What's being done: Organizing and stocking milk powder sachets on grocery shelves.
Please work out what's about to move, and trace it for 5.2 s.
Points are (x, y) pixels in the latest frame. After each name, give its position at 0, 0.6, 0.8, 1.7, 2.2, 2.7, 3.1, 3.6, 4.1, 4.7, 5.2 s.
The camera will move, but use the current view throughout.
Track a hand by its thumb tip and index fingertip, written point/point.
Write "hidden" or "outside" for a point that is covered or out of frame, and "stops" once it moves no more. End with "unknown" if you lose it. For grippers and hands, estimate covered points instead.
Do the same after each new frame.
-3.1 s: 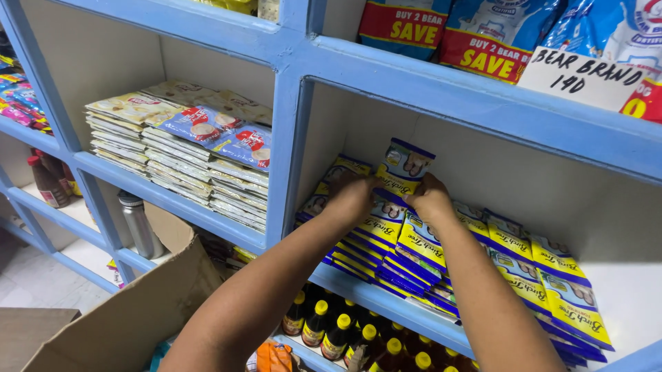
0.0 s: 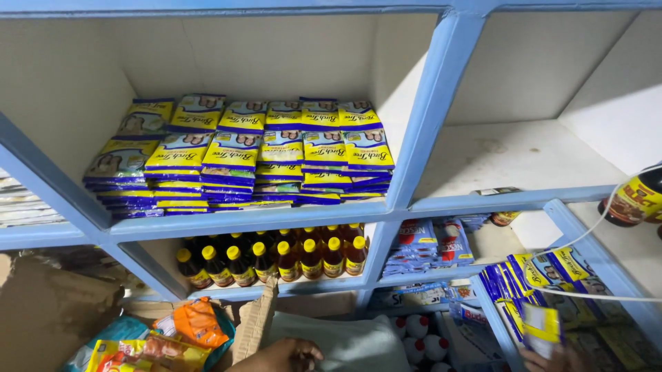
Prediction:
yellow Birch Tree twin sachet: hidden (332, 345) (327, 340) (309, 278) (231, 224) (206, 252) (165, 182) (122, 114) (126, 103) (135, 121) (123, 121)
left hand: (308, 366)/(317, 361) (303, 316)/(313, 325) (308, 318)/(319, 318) (278, 317)/(285, 308) (196, 288)/(196, 265) (192, 266)/(196, 259) (140, 193)/(137, 186) (84, 122)/(73, 105) (99, 112)/(82, 84) (111, 130)/(108, 102) (132, 144)/(130, 139)

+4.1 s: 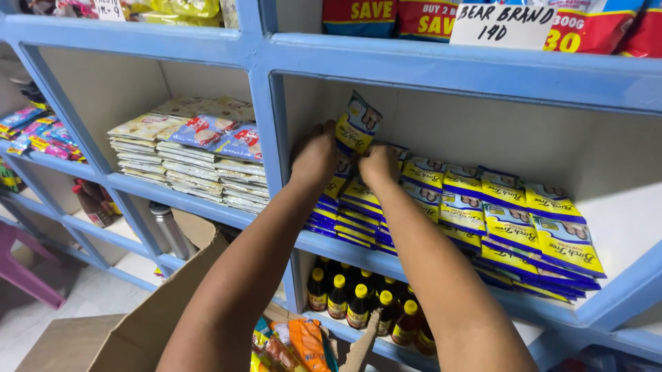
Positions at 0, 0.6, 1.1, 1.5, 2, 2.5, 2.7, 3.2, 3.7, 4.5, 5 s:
yellow Birch Tree twin sachet: (350, 143) (347, 157) (339, 155) (334, 174) stops
left hand: (336, 147)/(333, 124) (334, 161)/(340, 139) (343, 176)/(341, 171) (358, 204)/(365, 189) outside outside outside outside outside outside outside
right hand: (361, 154)/(365, 156) (363, 167)/(371, 152) (361, 159)/(361, 147) (394, 231)/(394, 223) outside outside outside outside outside outside outside

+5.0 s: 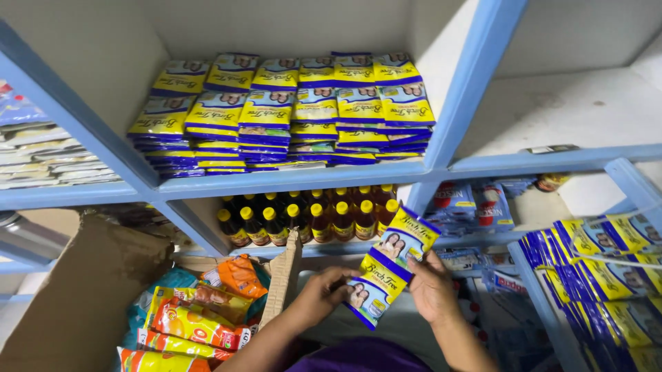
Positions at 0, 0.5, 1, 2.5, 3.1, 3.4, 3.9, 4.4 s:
yellow Birch Tree twin sachet: (389, 266) (342, 160) (302, 54) (297, 89) (308, 87) stops
left hand: (350, 289)/(358, 274) (291, 211)/(295, 197) (264, 116)/(270, 103) (245, 135)/(242, 112) (238, 172)/(240, 149) (288, 254)/(295, 240) (342, 320)/(353, 314) (346, 331)/(355, 323)
right hand: (410, 258)/(408, 244) (362, 148)/(360, 136) (322, 38)/(324, 32) (260, 84)/(259, 75) (286, 64)/(280, 54) (344, 190)/(337, 183) (558, 268)/(584, 261) (557, 256)/(608, 243)

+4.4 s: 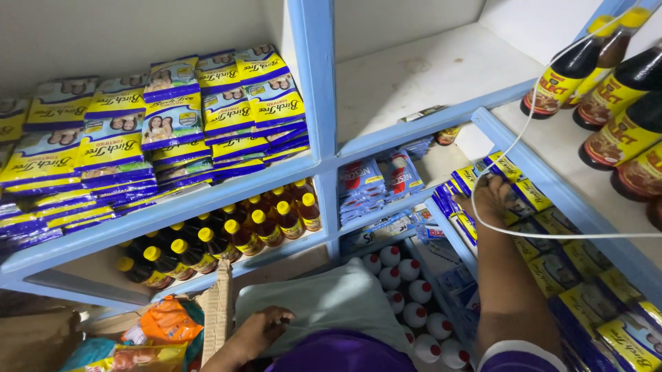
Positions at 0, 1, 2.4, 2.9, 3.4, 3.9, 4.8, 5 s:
yellow Birch Tree twin sachet: (486, 178) (336, 285) (289, 277) (288, 278) (294, 276) (304, 268) (150, 140) (82, 103)
left hand: (285, 328)/(293, 317) (282, 305)/(292, 303) (280, 305)/(287, 291) (279, 299)/(287, 291) (273, 292)/(284, 289) (279, 302)/(282, 288) (136, 223)/(110, 196) (61, 189)/(39, 168)
right hand: (453, 198)/(486, 175) (356, 275)/(352, 261) (296, 262)/(291, 245) (294, 267)/(292, 248) (302, 262)/(301, 245) (317, 246)/(312, 238) (173, 127)/(175, 121) (112, 86)/(112, 79)

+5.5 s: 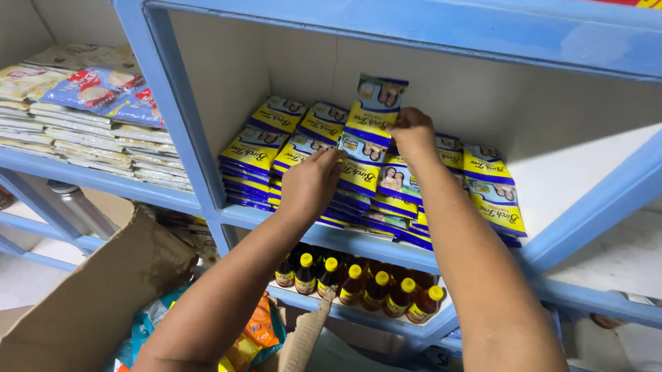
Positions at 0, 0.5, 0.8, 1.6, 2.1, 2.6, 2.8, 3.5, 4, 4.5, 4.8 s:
yellow Birch Tree twin sachet: (369, 133) (358, 146) (360, 148) (374, 152) stops
left hand: (341, 165)/(344, 154) (343, 170)/(343, 159) (334, 200)/(339, 184) outside outside outside outside outside outside outside outside
right hand: (388, 127)/(390, 118) (353, 135)/(355, 126) (348, 143)/(348, 139) outside outside outside outside outside outside outside (437, 363)/(425, 350)

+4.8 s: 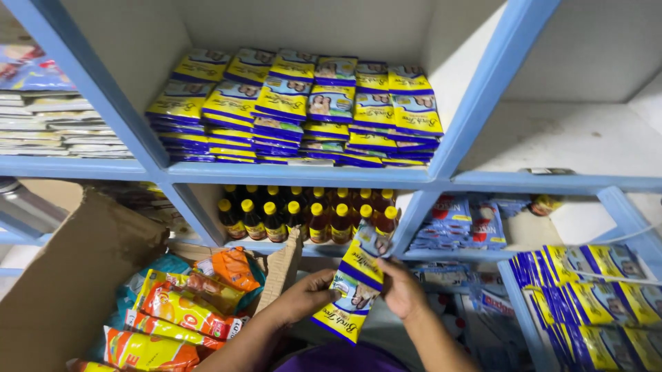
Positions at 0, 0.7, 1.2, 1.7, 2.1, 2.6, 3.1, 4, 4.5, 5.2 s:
yellow Birch Tree twin sachet: (358, 279) (296, 145) (249, 67) (257, 71) (252, 90) (257, 93) (246, 87) stops
yellow Birch Tree twin sachet: hidden hidden hidden hidden hidden hidden hidden (630, 301) (555, 299) (365, 314)
left hand: (340, 297)/(352, 284) (244, 204)/(237, 185) (195, 127)/(183, 108) (200, 115)/(194, 96) (212, 117)/(205, 100) (210, 129)/(206, 110) (313, 257)/(318, 248) (389, 322)/(396, 317) (397, 319)/(403, 317) (356, 284)/(365, 287)
right hand: (379, 262)/(370, 255) (320, 126)/(318, 125) (261, 40)/(260, 36) (268, 45)/(267, 43) (271, 54)/(274, 48) (241, 76)/(243, 67) (386, 234)/(385, 228) (593, 313)/(620, 308) (610, 328)/(606, 318) (373, 358)/(366, 340)

